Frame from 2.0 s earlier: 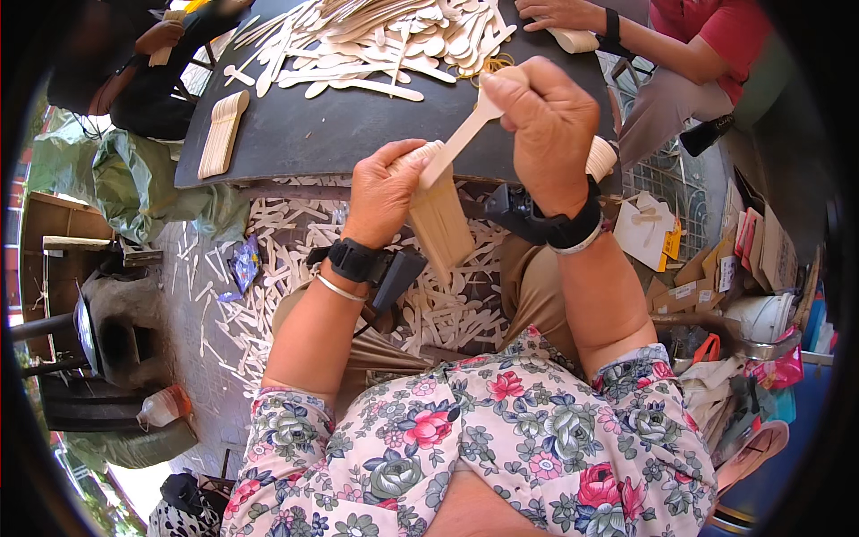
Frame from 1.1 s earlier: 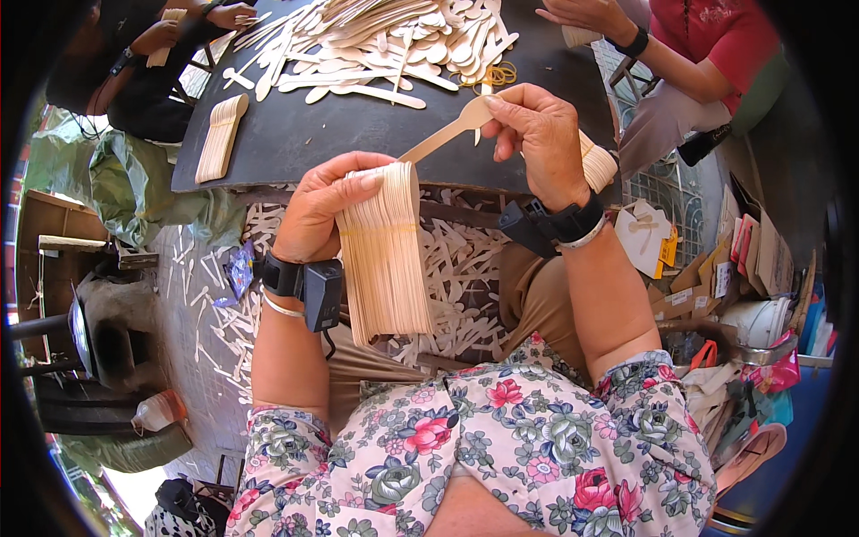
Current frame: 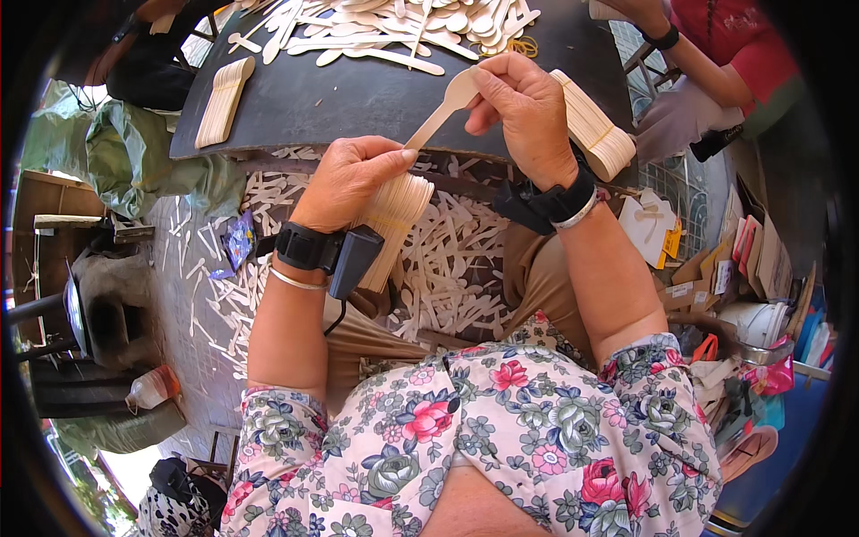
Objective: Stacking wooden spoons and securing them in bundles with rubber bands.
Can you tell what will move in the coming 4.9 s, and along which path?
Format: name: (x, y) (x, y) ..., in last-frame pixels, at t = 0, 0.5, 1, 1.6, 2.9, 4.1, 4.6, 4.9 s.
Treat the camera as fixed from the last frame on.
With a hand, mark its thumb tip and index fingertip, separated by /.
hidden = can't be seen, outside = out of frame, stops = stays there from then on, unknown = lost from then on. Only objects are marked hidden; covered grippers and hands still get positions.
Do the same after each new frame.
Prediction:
rubber-banded bundle of wooden spoons: (392, 223) (433, 250) (425, 225) (430, 234) (402, 176) (390, 108) (400, 111) (400, 111)
wooden spoon: (438, 118) (457, 135) (430, 138) (437, 149) hidden hidden hidden hidden
wooden spoon: (400, 59) (400, 59) (400, 59) (400, 59) (400, 59) (410, 46) (392, 85) (433, 86)
left hand: (407, 153)/(414, 156) (461, 185)/(462, 196) (434, 141)/(442, 161) (440, 153)/(451, 163) (369, 93)/(384, 99) (346, 96)/(347, 90) (360, 82)/(327, 50) (380, 105)/(383, 93)
right hand: (480, 73)/(473, 82) (465, 78)/(457, 96) (436, 120)/(433, 123) (433, 119)/(448, 153) (414, 171)/(414, 165) (462, 71)/(463, 70) (456, 91)/(461, 93) (480, 58)/(484, 77)

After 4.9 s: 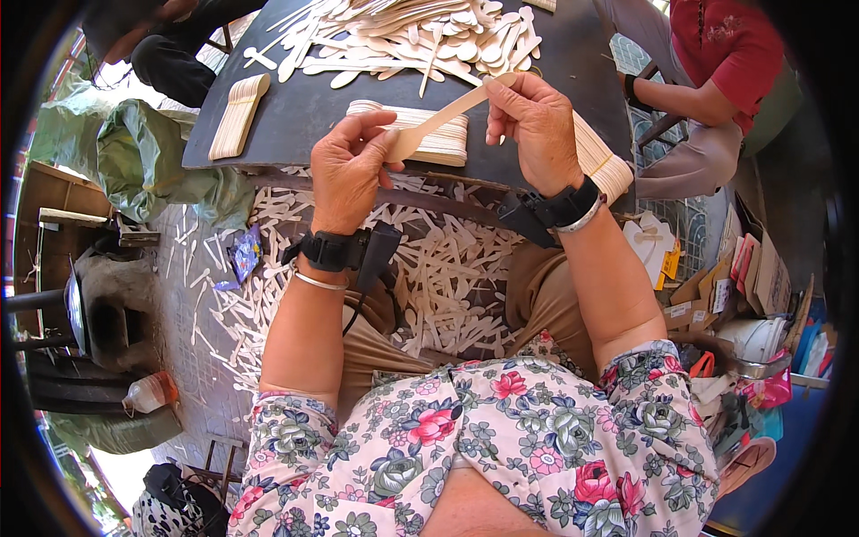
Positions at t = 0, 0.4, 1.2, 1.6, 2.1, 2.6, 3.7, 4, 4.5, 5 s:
rubber-banded bundle of wooden spoons: (419, 136) (410, 132) (394, 127) stops
wooden spoon: (444, 115) (474, 92) (470, 99) (434, 128) (444, 88) (469, 84) (483, 129) (481, 128) (481, 128) (473, 131)
left hand: (393, 131)/(396, 118) (391, 142)/(396, 111) (359, 141)/(355, 117) (382, 145)/(351, 130) (424, 166)/(394, 142) (438, 153)/(402, 101) (441, 164)/(399, 104) (442, 167)/(418, 116) stops
right hand: (487, 89)/(491, 107) (465, 103)/(462, 110) (465, 107)/(463, 114) (429, 132)/(426, 141) (438, 91)/(430, 93) (479, 102)/(479, 111) (500, 133)/(504, 136) (497, 135)/(502, 134) (501, 135)/(507, 141) (493, 147)/(493, 148)

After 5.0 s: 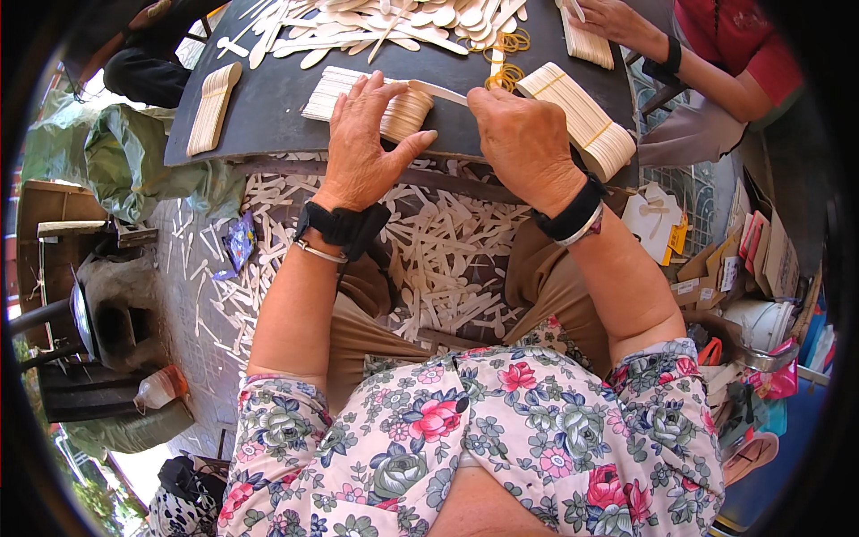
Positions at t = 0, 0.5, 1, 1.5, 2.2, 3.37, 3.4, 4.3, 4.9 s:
rubber-banded bundle of wooden spoons: (368, 103) (369, 102) (370, 101) (371, 103) (374, 104) (367, 109) (366, 105) (393, 71) (410, 73)
wooden spoon: (459, 99) (454, 98) (434, 94) (442, 101) hidden hidden hidden hidden hidden
left hand: (429, 138)/(406, 88) (433, 134)/(395, 80) (431, 139)/(396, 80) (424, 163)/(393, 72) (440, 162)/(410, 78) (360, 123)/(356, 113) (370, 125)/(368, 115) (389, 106)/(388, 88) (403, 102)/(401, 83)
right hand: (485, 116)/(484, 117) (482, 117)/(482, 115) (455, 106)/(458, 109) (450, 105)/(460, 111) (371, 73)/(384, 56) (397, 101)/(398, 96) (398, 103)/(397, 96) (415, 104)/(412, 82) (429, 97)/(424, 77)

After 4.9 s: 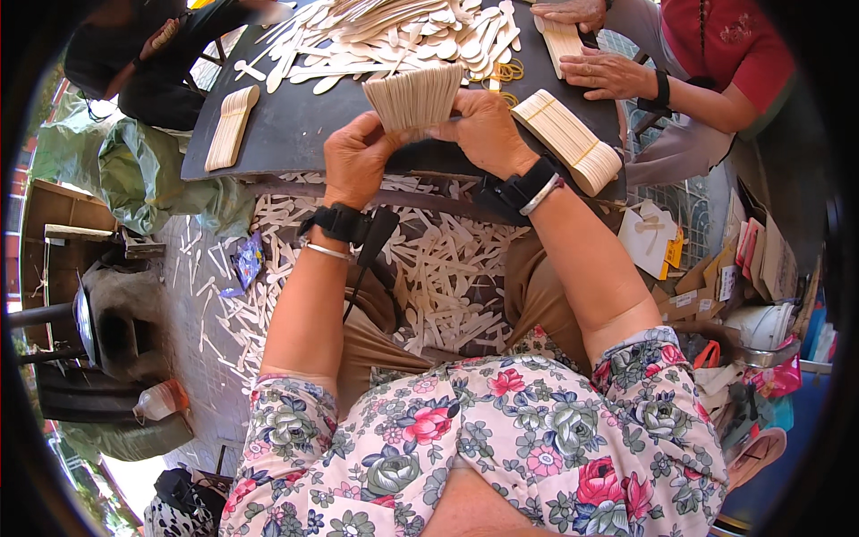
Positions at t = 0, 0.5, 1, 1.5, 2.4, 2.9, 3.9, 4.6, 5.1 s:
rubber-banded bundle of wooden spoons: (413, 106) (405, 104) (411, 103) (411, 133) (417, 193) (411, 187) (395, 136) (401, 120) (404, 122)
left hand: (408, 133)/(405, 115) (407, 144)/(406, 124) (414, 143)/(414, 123) (403, 120)/(400, 102) (392, 133)/(404, 133) (360, 123)/(378, 132) (338, 123)/(342, 124) (415, 147)/(366, 101) (416, 148)/(370, 101)
right hand: (430, 128)/(426, 109) (420, 135)/(420, 116) (426, 135)/(425, 110) (441, 175)/(436, 150) (455, 230)/(450, 209) (446, 154)/(446, 170) (460, 104)/(456, 102) (435, 148)/(442, 102) (429, 143)/(439, 93)

